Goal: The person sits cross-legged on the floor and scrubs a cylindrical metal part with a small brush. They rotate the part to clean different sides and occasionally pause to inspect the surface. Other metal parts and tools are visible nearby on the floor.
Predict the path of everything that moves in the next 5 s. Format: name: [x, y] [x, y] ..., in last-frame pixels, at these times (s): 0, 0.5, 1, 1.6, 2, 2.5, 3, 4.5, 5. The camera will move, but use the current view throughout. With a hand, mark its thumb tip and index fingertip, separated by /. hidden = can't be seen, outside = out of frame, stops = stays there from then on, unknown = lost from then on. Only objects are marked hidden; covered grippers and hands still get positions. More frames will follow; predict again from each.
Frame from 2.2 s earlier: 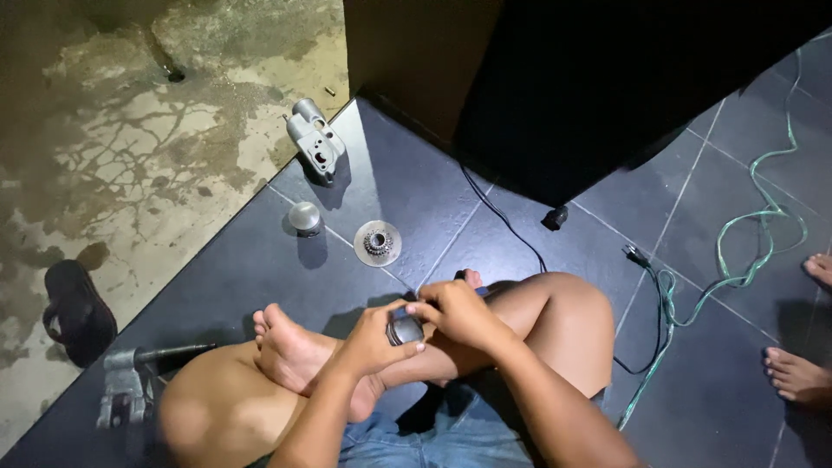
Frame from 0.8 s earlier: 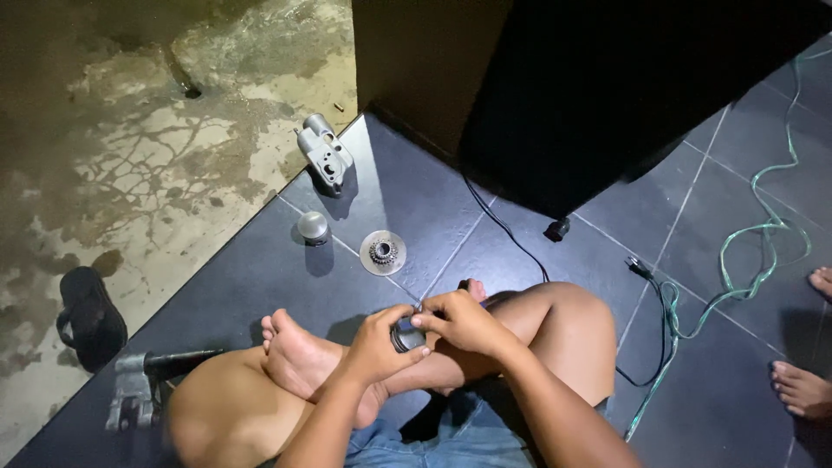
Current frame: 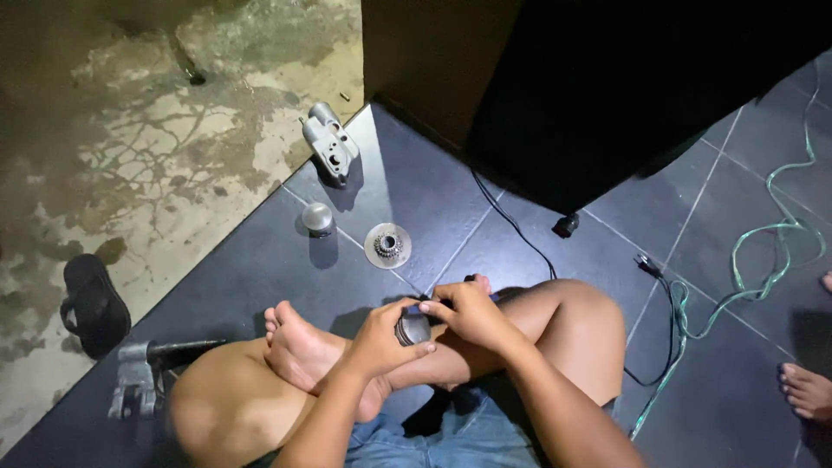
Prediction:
right hand: [423, 308]/[439, 313] [424, 308]/[441, 312] [423, 308]/[435, 313] [424, 323]/[437, 327] [426, 306]/[440, 311] [425, 310]/[434, 312] [423, 316]/[435, 317] [431, 326]/[442, 328] [427, 312]/[439, 316]

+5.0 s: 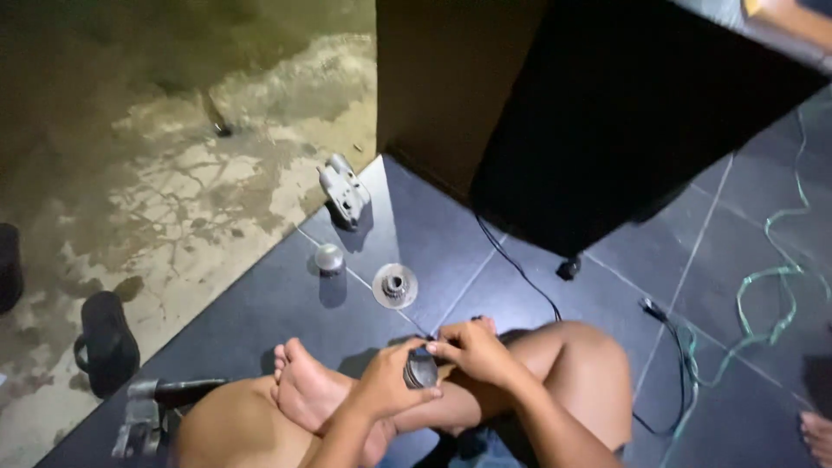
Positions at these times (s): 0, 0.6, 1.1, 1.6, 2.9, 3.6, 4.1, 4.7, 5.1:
cylindrical metal piston: [420, 371] [418, 365] [417, 361] stops
left hand: [441, 394]/[428, 344] [438, 387]/[429, 341] [436, 380]/[428, 338] [433, 376]/[421, 336] [430, 376]/[416, 335] [431, 381]/[417, 339] [428, 377]/[417, 337] [427, 381]/[411, 334] [425, 377]/[416, 328]

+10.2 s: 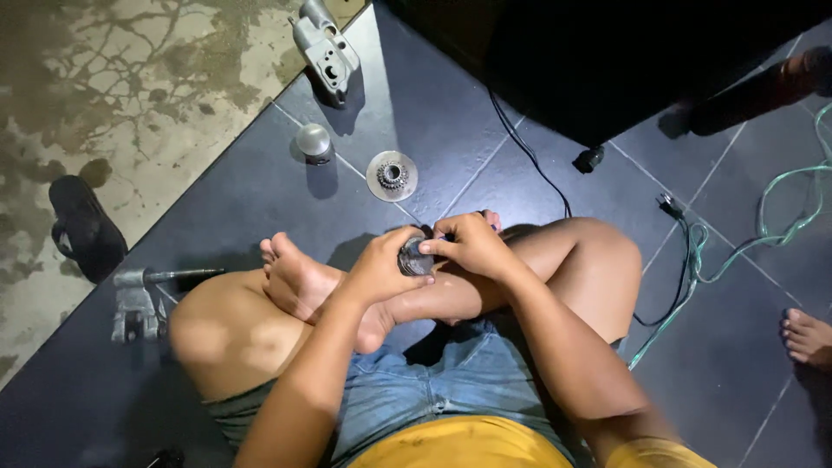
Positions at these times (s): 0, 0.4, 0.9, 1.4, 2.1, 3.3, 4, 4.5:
cylindrical metal piston: [415, 256] [412, 258] [413, 261] [407, 256] [403, 244] [396, 233] [399, 237] [401, 240]
left hand: [432, 280]/[425, 239] [429, 281]/[420, 239] [430, 282]/[419, 240] [429, 276]/[413, 238] [421, 263]/[405, 220] [409, 250]/[387, 208] [413, 251]/[390, 212] [421, 249]/[398, 214]
right hand: [421, 250]/[438, 249] [417, 264]/[434, 260] [414, 257]/[433, 254] [414, 265]/[431, 261] [428, 248]/[440, 245] [426, 251]/[437, 243] [427, 237]/[434, 230] [422, 244]/[429, 235]

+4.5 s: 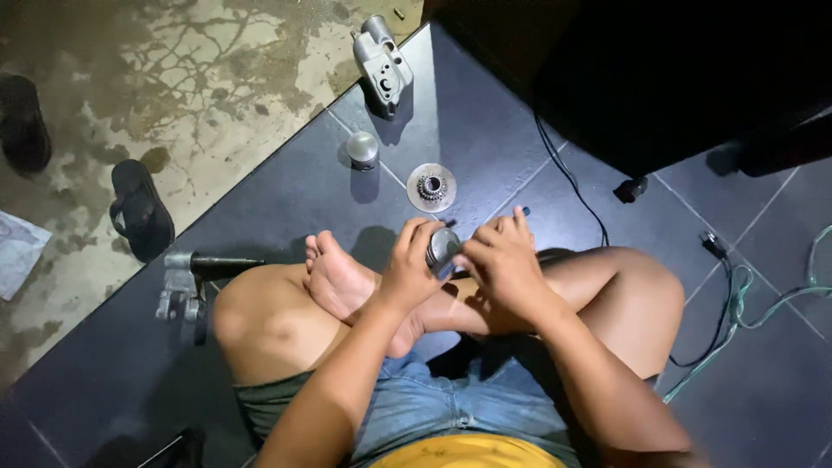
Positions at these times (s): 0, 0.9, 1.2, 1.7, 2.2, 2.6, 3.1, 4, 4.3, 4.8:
right hand: [462, 255]/[470, 247] [469, 239]/[480, 237] [463, 253]/[473, 251] [464, 260]/[476, 252] [465, 257]/[474, 249] [469, 251]/[478, 244] [468, 253]/[478, 245] [463, 266]/[472, 257] [456, 271]/[468, 257] [461, 263]/[473, 248]

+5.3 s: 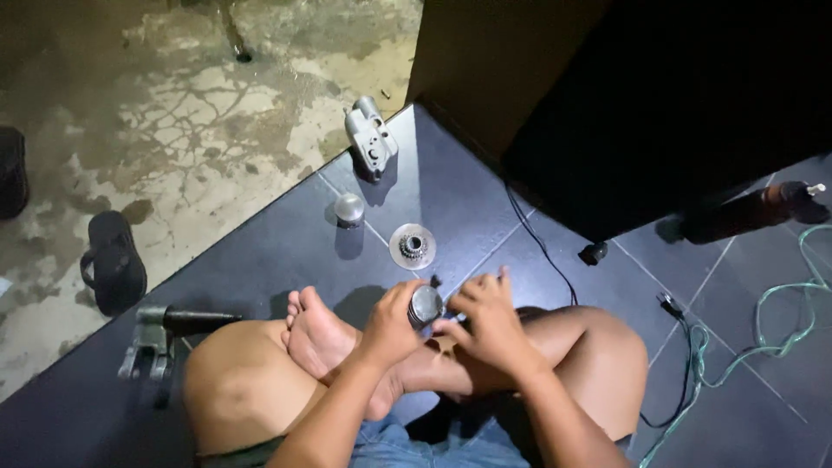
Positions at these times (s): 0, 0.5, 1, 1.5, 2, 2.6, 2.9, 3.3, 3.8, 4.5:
small blue-handled brush: [465, 303] [457, 306] [467, 296] [468, 293] [471, 292] [471, 294] [466, 300] [473, 293] [478, 291] [472, 293]
right hand: [435, 329]/[449, 310] [432, 326]/[447, 305] [439, 319]/[459, 301] [441, 314]/[460, 298] [438, 318]/[460, 303] [437, 318]/[459, 303] [436, 321]/[457, 303] [436, 317]/[459, 302] [443, 312]/[464, 297] [443, 310]/[463, 294]

